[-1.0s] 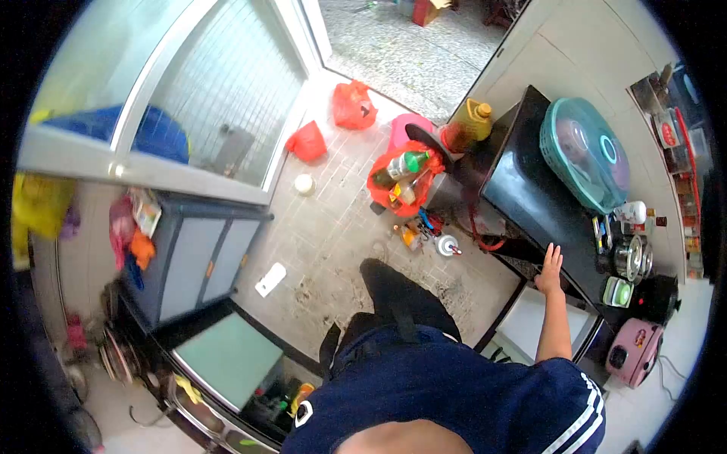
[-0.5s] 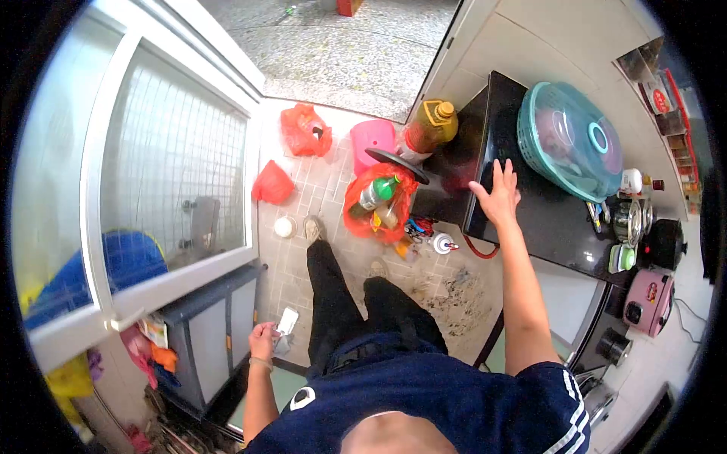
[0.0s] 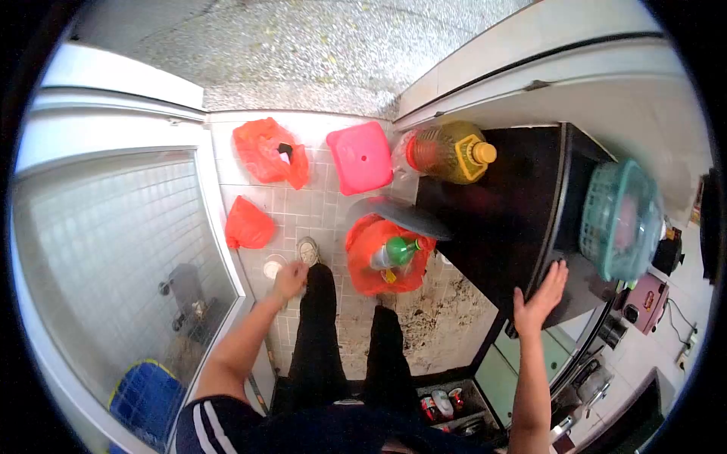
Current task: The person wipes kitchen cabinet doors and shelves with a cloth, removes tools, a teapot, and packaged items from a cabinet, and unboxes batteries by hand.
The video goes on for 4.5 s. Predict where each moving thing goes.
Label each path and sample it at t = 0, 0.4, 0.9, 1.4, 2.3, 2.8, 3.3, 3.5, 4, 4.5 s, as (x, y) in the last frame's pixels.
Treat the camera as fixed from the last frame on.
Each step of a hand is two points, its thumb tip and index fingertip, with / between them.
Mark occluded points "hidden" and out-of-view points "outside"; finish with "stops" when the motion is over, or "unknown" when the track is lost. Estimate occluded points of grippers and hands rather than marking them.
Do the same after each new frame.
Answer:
pink plastic stool: (360, 157) (362, 153) (315, 145) (277, 323) (375, 383) (420, 393) (445, 419) (442, 405) (440, 355) (470, 316)
left hand: (305, 267)/(303, 269) (360, 166)/(358, 164) (314, 168)/(306, 155) (272, 340)/(263, 339) (380, 390)/(365, 384) (424, 401)/(411, 397) (451, 421)/(442, 423) (454, 407)/(444, 408) (462, 359)/(455, 358) (442, 345)/(438, 346)
right hand: (522, 288)/(559, 263) (519, 286)/(556, 269) (518, 282)/(553, 257) (536, 310)/(560, 295) (504, 403)/(506, 398) (565, 364)/(564, 360) (594, 311)/(611, 299) (595, 301)/(609, 295) (600, 294)/(609, 289) (602, 298)/(611, 298)

